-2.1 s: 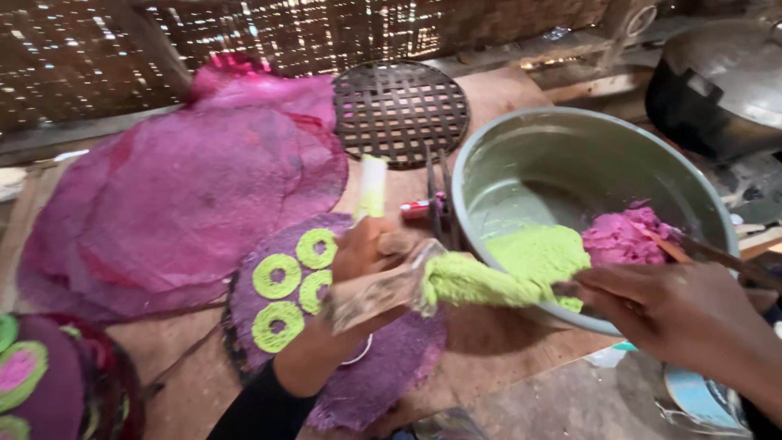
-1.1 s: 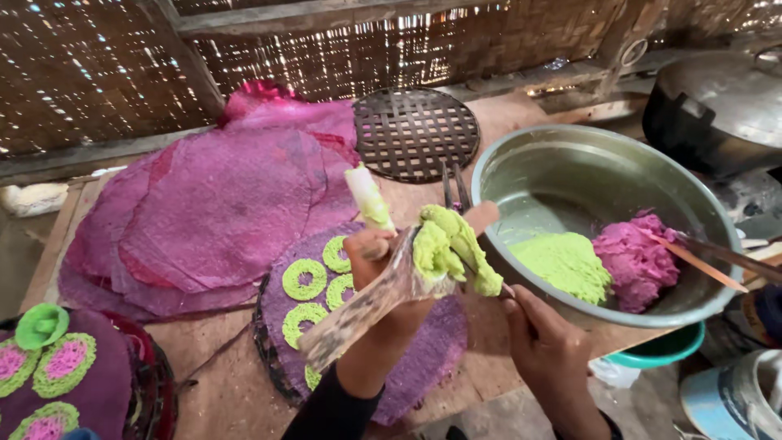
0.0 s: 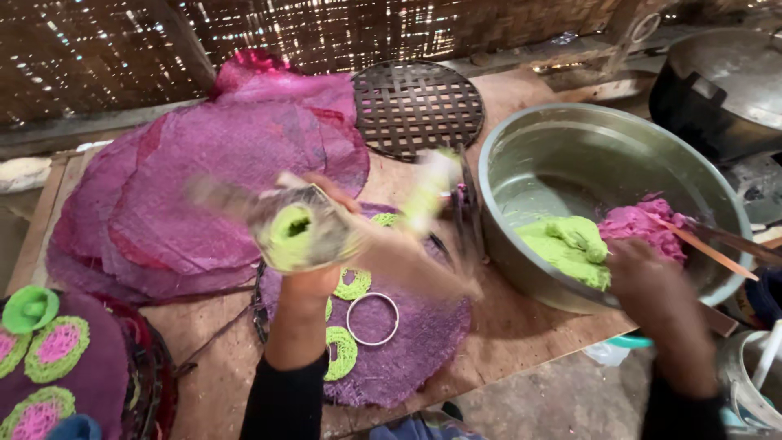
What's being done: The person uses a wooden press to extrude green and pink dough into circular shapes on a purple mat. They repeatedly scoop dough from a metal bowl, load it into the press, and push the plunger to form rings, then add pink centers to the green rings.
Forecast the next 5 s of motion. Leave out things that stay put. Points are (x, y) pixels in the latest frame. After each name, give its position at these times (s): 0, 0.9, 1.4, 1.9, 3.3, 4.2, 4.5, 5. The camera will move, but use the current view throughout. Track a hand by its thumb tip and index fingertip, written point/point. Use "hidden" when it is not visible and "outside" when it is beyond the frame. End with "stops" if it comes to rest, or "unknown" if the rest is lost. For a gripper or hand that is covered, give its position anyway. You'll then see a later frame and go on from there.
wooden press barrel with brass nozzle: (299, 230) (331, 328) (361, 332) (384, 273) (407, 320) (448, 315) (358, 308) (317, 328)
wooden press plunger with white shaft: (403, 244) (458, 315) (396, 304) (427, 252) (425, 294) (473, 290) (391, 272) (303, 287)
dough knife with wooden handle: (599, 263) (616, 272) stops
scoop of green dough: (291, 232) (354, 349) hidden hidden hidden hidden hidden hidden
left hand: (337, 236)/(332, 217) (365, 356)/(354, 328) (362, 344)/(355, 335) (267, 213)/(317, 166) (310, 244)/(319, 251) (339, 292)/(362, 252) (391, 302)/(388, 274) (341, 316)/(323, 288)
right hand: (598, 263)/(610, 254) (437, 362)/(460, 276) (380, 390)/(377, 328) (520, 341)/(490, 323) (490, 322)/(506, 329) (502, 319)/(515, 336) (421, 349)/(425, 315) (383, 364)/(376, 313)

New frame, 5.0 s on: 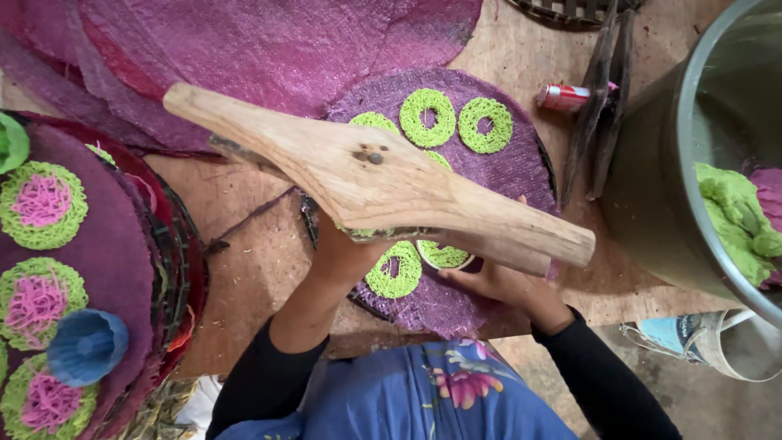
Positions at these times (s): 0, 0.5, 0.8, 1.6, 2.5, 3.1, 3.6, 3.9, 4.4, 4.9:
wooden press barrel with brass nozzle: (385, 233) (349, 230) (327, 220) (317, 245) (468, 274) (434, 267) (461, 267) (430, 258) (444, 281) (391, 238)
wooden press plunger with white shaft: (373, 177) (332, 173) (291, 167) (281, 191) (528, 258) (467, 251) (486, 247) (458, 241) (475, 263) (437, 219)
white ring mold: (445, 248) (486, 179) (417, 267) stops
round woven tray with purple mat: (430, 202) (430, 202) (439, 205) (440, 203) (396, 214) stops
left hand: (415, 226)/(401, 185) (389, 219)/(378, 187) (365, 209)/(343, 172) (357, 233)/(342, 203) (331, 197)/(422, 175) (328, 155)/(346, 188) (359, 154)/(365, 184) (327, 143)/(333, 181) (295, 167)/(358, 173) (444, 258)/(434, 205)
right hand: (440, 278)/(445, 221) (501, 189)/(526, 146) (525, 158)/(554, 123) (538, 252)/(531, 241) (601, 317)/(567, 259) (503, 283)/(512, 287) (513, 276)/(547, 290) (487, 276)/(519, 269) (522, 294)/(556, 306) (444, 287)/(436, 265)

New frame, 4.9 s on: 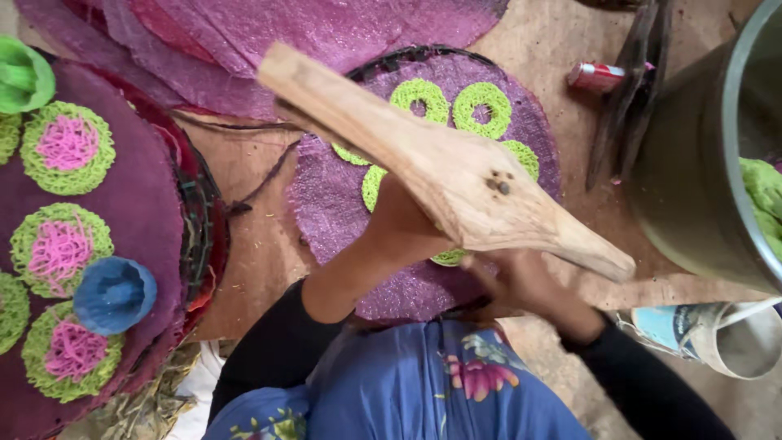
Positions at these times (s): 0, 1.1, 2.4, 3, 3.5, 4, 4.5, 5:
wooden press barrel with brass nozzle: (422, 208) (357, 187) (532, 305) (620, 291) (689, 368) (654, 219) (694, 222) (663, 171)
wooden press plunger with white shaft: (470, 189) (420, 175) (633, 293) outside (752, 188) (663, 114) (691, 123) (681, 71)
white ring mold: (450, 248) (455, 240) hidden (428, 278) stops
scoop of green dough: hidden hidden hidden hidden hidden (731, 206) (718, 226) (703, 173)
left hand: (476, 230)/(468, 176) (446, 209)/(432, 164) (552, 258)/(547, 248) (658, 343)/(679, 314) (694, 308)/(734, 295) (698, 172)/(660, 136) (728, 217)/(713, 176) (713, 174)/(686, 121)
right hand: (464, 264)/(457, 241) (450, 266)/(477, 198) (671, 196)/(698, 161) outside (760, 237)/outside outside (758, 301)/(752, 233) outside/(773, 253)

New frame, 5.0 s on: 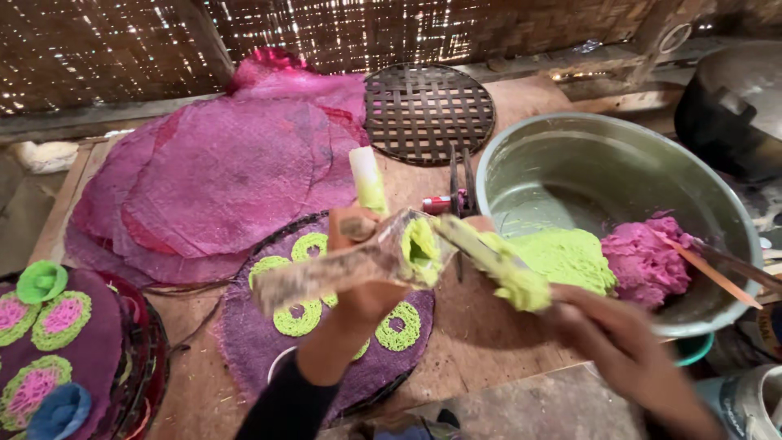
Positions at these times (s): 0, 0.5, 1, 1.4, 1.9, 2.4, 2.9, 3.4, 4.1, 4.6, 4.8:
wooden press barrel with brass nozzle: (397, 253) (357, 238) (377, 243) (374, 254) (377, 238) (385, 242) (428, 268) (298, 206) (270, 297) (327, 364) (355, 388)
wooden press plunger with white shaft: (370, 202) (333, 191) (351, 200) (352, 193) (333, 198) (341, 200) (369, 206) (347, 175) (454, 304) (376, 334) (381, 360)
dough knife with wooden handle: (507, 271) (478, 318) (423, 274) (470, 260) (457, 302) (454, 308) (466, 283) (605, 271) (534, 267) stops
scoop of green dough: (422, 248) (380, 231) (402, 244) (400, 251) (393, 227) (405, 233) (354, 219) (304, 205) (273, 296) hidden hidden
left hand: (427, 247)/(394, 224) (366, 236)/(341, 218) (338, 238)/(356, 219) (395, 234)/(359, 218) (397, 226)/(369, 212) (407, 226)/(386, 211) (428, 254)/(426, 246) (336, 212)/(326, 202) (293, 289)/(282, 271) (351, 396)/(331, 372) (374, 413)/(353, 387)
right hand: (564, 316)/(546, 292) (513, 340)/(499, 354) (454, 332)/(451, 295) (519, 315)/(508, 283) (497, 347)/(491, 316) (499, 354)/(490, 323) (535, 332)/(487, 283) (655, 305)/(650, 298) (476, 301)/(434, 290) (368, 412)/(376, 290) (380, 439)/(380, 320)

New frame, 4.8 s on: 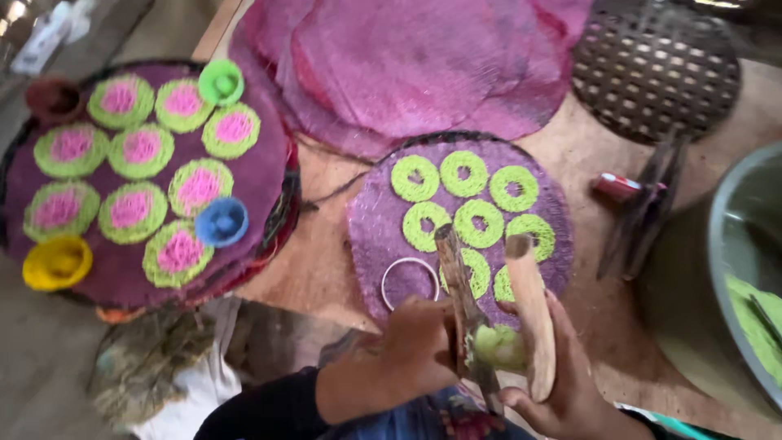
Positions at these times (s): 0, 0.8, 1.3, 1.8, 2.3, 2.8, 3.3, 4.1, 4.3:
wooden press barrel with brass nozzle: (470, 330) (447, 289) (438, 290) (456, 296) (411, 289) (478, 279) (396, 269) (216, 245) (218, 241)
wooden press plunger with white shaft: (532, 330) (506, 272) (483, 279) (494, 278) (448, 278) (525, 265) (389, 247) (330, 235) (333, 232)
white ring mold: (409, 285) (409, 285) (409, 285) (409, 285) (409, 285) (409, 285) (414, 306) hidden hidden
left hand: (481, 362)/(470, 328) (308, 201)/(381, 172) (331, 206)/(354, 203) (360, 204)/(373, 203) (315, 198)/(328, 198) (334, 233)/(393, 181) (406, 274)/(365, 216) (372, 262)/(338, 226) (372, 261)/(340, 225)
right hand: (501, 399)/(545, 290) (596, 326)/(556, 308) (550, 316)/(546, 293) (550, 313)/(565, 302) (493, 316)/(519, 310) (558, 316)/(567, 311) (439, 322)/(424, 281) (419, 255)/(389, 212) (416, 262)/(411, 205)

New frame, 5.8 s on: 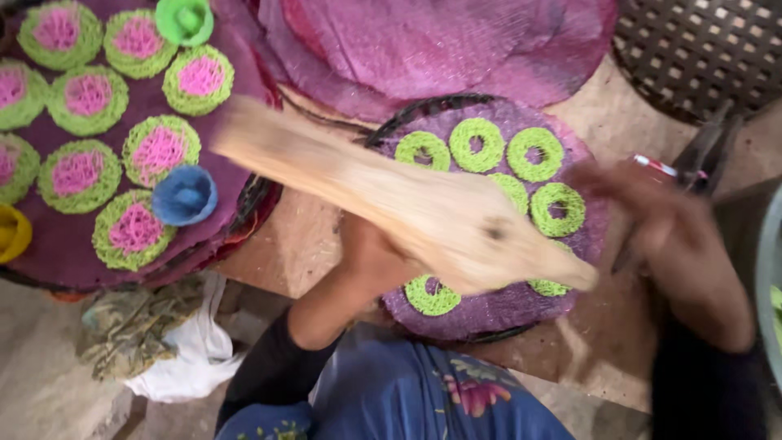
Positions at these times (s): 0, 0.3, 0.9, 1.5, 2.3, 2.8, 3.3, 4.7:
wooden press barrel with brass nozzle: hidden (450, 220) (404, 234) (421, 240) (383, 244) (298, 172) (168, 236) outside
wooden press plunger with white shaft: (458, 226) (528, 218) (441, 215) (454, 219) (432, 232) (448, 227) (350, 202) outside
white ring mold: hidden (386, 238) (386, 238) (386, 238) (386, 238) (391, 242) (396, 245) (588, 119)
left hand: (456, 246)/(436, 195) (399, 244)/(435, 175) (273, 141)/(297, 175) (304, 150)/(319, 182) (273, 168)/(291, 204) (455, 242)/(442, 184) (381, 223)/(358, 187) (439, 14)/outside
right hand: (644, 230)/(607, 175) (590, 297)/(562, 239) (500, 233)/(517, 236) (506, 237)/(544, 258) (480, 248)/(519, 255) (550, 209)/(520, 224) (393, 266)/(387, 213) (604, 217)/(662, 210)

